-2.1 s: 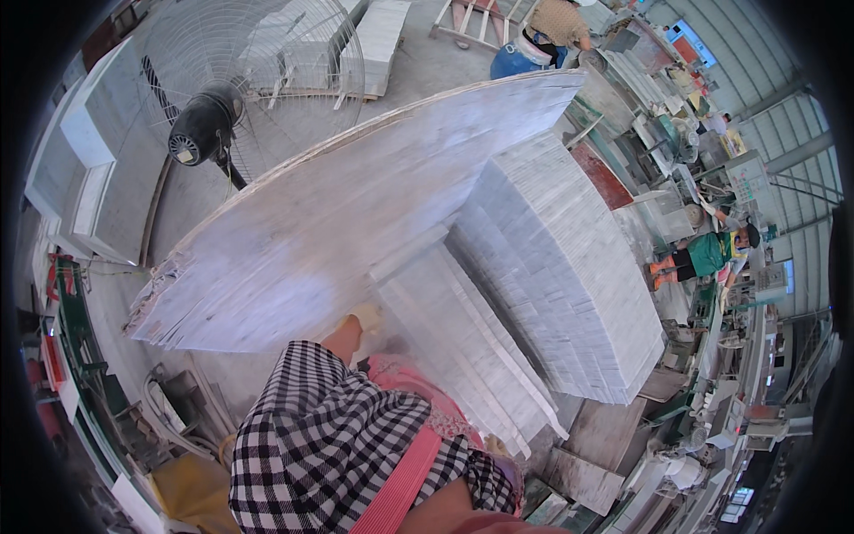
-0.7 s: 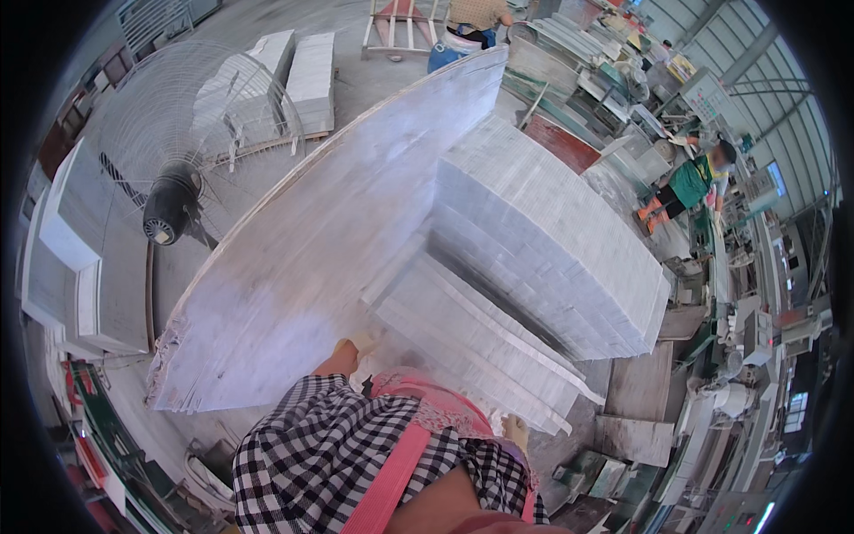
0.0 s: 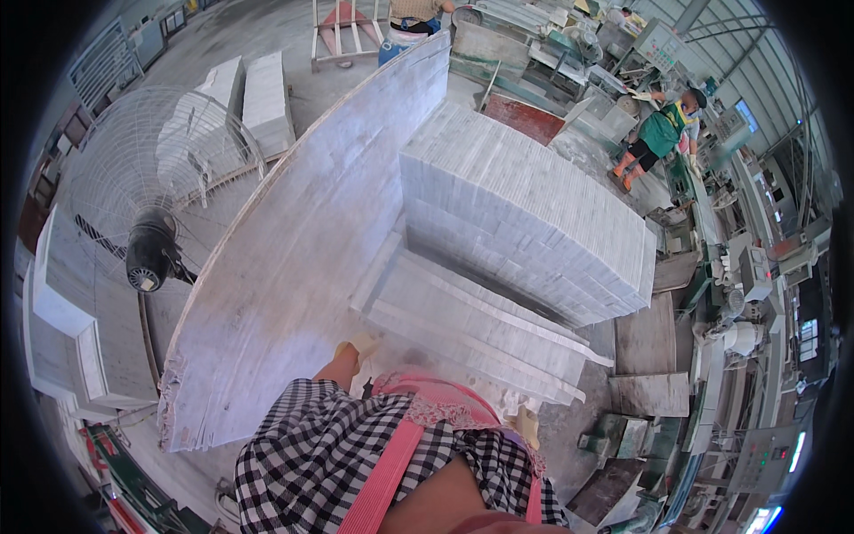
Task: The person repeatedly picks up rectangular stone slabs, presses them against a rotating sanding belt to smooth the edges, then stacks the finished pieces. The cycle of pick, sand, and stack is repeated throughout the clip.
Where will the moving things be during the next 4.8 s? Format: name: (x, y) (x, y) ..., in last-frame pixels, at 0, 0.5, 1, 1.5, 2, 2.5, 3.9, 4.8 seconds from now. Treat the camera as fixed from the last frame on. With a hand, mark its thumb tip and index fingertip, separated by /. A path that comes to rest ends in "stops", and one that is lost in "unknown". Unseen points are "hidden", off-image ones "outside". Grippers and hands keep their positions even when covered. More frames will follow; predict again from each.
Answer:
left hand: (381, 342)/(376, 344) (384, 344)/(381, 341) (381, 353)/(383, 351) (374, 363)/(374, 365) (396, 328)/(390, 326) (495, 365)/(488, 363) (510, 387)/(502, 385) (534, 391)/(523, 384)
right hand: (522, 404)/(514, 409) (519, 407)/(517, 410) (537, 355)/(535, 359) (509, 339)/(509, 347) (519, 466)/(515, 468) (499, 497)/(497, 499) (517, 523)/(511, 521) (461, 531)/outside

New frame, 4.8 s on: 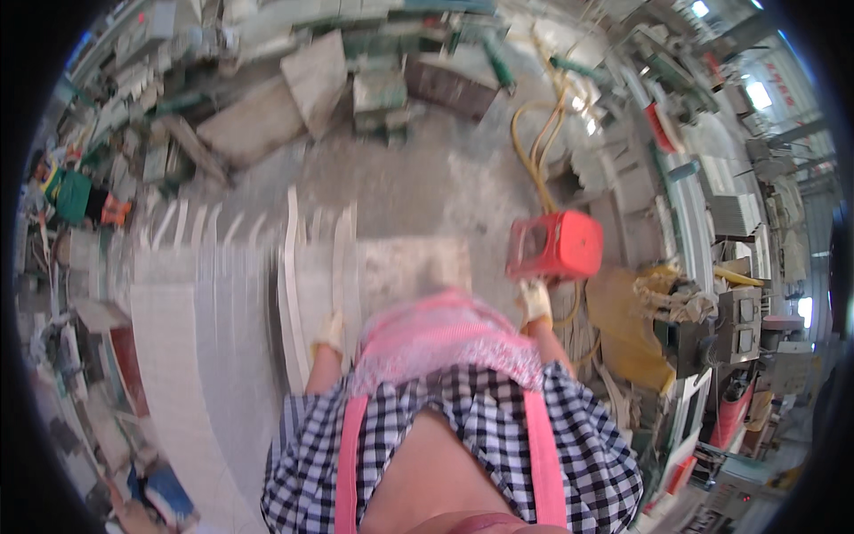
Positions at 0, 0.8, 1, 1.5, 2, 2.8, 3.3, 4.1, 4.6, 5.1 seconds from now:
left hand: (335, 307)/(336, 309) (339, 237)/(340, 244) (347, 219)/(346, 222) (353, 178)/(354, 186) (322, 198)/(327, 209) (369, 132)/(368, 139) (360, 130)/(360, 138) (378, 132)/(380, 141) (368, 114)/(372, 122) (369, 128)/(372, 133)
right hand: (516, 301)/(521, 281) (514, 231)/(513, 239) (515, 201)/(512, 208) (505, 209)/(501, 207) (449, 101)/(451, 105) (467, 102)/(467, 108) (451, 51)/(450, 57) (399, 13)/(397, 8) (401, 12)/(400, 9) (403, 9)/(403, 5)

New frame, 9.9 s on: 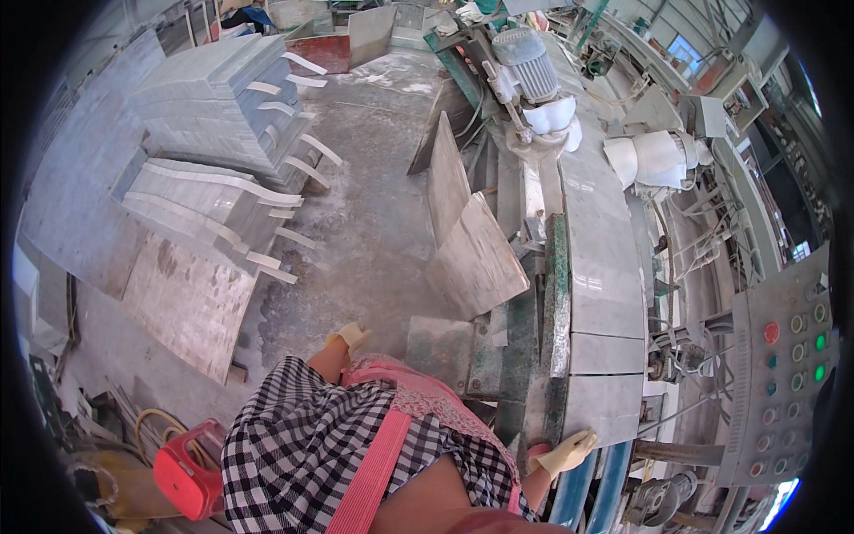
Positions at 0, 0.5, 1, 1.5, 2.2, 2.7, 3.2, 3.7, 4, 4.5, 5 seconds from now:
narrow grey stone slab: (602, 426) (602, 426) (602, 426) (602, 426) (602, 426) (602, 426) (602, 426) (602, 426) (602, 426) (602, 426) (660, 506)
left hand: (371, 333)/(364, 337) (374, 331)/(366, 336) (375, 332)/(370, 334) (375, 333)/(370, 334) (376, 333)/(370, 334) (377, 333)/(371, 335) (377, 334)/(371, 337) (375, 334)/(368, 337) (364, 325)/(363, 320) (428, 271)/(428, 274) (576, 346)/(588, 333)

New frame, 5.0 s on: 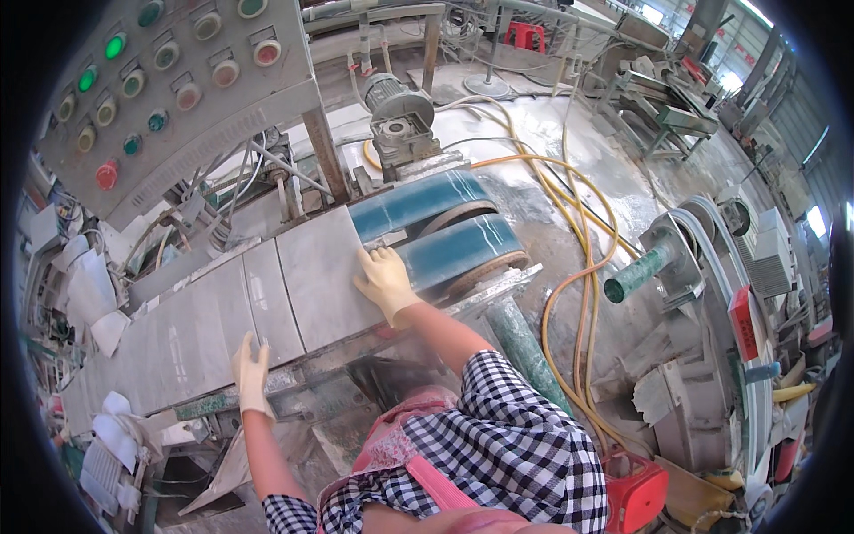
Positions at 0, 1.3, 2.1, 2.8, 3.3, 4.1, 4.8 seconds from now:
narrow grey stone slab: (342, 268) (338, 243) (342, 250) (319, 272) (315, 269) (299, 272) (303, 269)
narrow grey stone slab: (272, 304) (272, 304) (272, 304) (272, 304) (275, 306) (287, 276) hidden
narrow grey stone slab: (237, 320) (237, 320) (237, 320) (237, 320) (237, 320) (237, 320) (255, 313)
left hand: (263, 348)/(247, 335) (272, 327)/(254, 322) (333, 272)/(299, 249) (293, 266)/(299, 264) (300, 293)/(264, 273) (273, 270)/(282, 267) (260, 300)/(241, 287)
right hand: (360, 275)/(362, 254) (350, 258)/(343, 246) (350, 260)/(346, 246) (309, 273)/(316, 263) (322, 277)/(316, 256) (294, 283)/(300, 262) (306, 270)/(306, 256)

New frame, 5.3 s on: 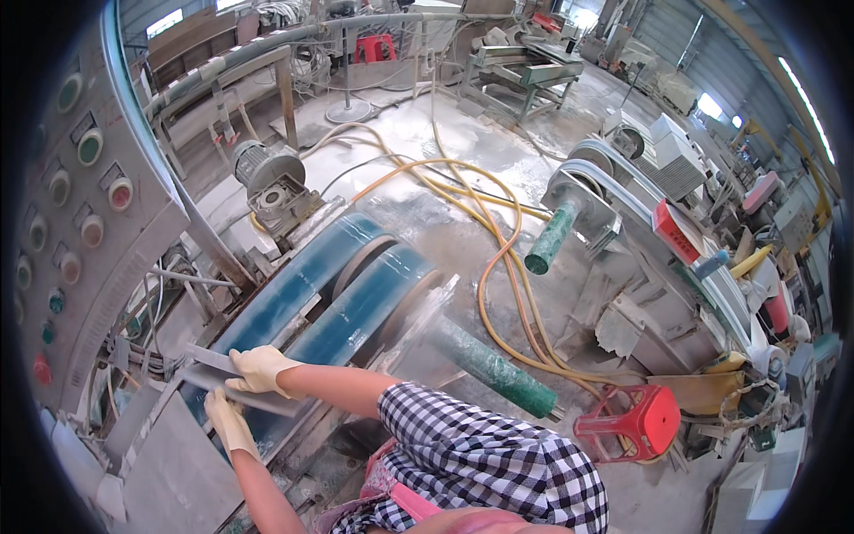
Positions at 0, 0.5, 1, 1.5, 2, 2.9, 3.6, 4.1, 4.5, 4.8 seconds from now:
narrow grey stone slab: (243, 368) (241, 367) (238, 364) (254, 366) (256, 361) (257, 354) (278, 358) (274, 379) (257, 397) (268, 386)
narrow grey stone slab: (205, 451) (198, 452) (188, 448) (207, 421) hidden hidden hidden hidden hidden hidden
narrow grey stone slab: (184, 473) (184, 473) (184, 473) (184, 473) (187, 469) (219, 424) (240, 404) hidden hidden hidden
left hand: (215, 386)/(220, 382) (213, 438)/(184, 441) (182, 436)/(185, 437) (229, 379)/(237, 368) (203, 443)/(175, 450) (222, 402)/(223, 395) (240, 340)/(240, 327) (274, 409)/(253, 402) (223, 434)/(219, 424) (224, 439)/(217, 423)
right hand: (236, 383)/(241, 361) (242, 376)/(245, 361) (241, 376)/(246, 357) (243, 377)/(250, 343) (256, 369)/(249, 329) (252, 361)/(254, 327) (263, 369)/(252, 334) (296, 383)/(245, 371) (309, 358)/(263, 332) (316, 361)/(304, 311)

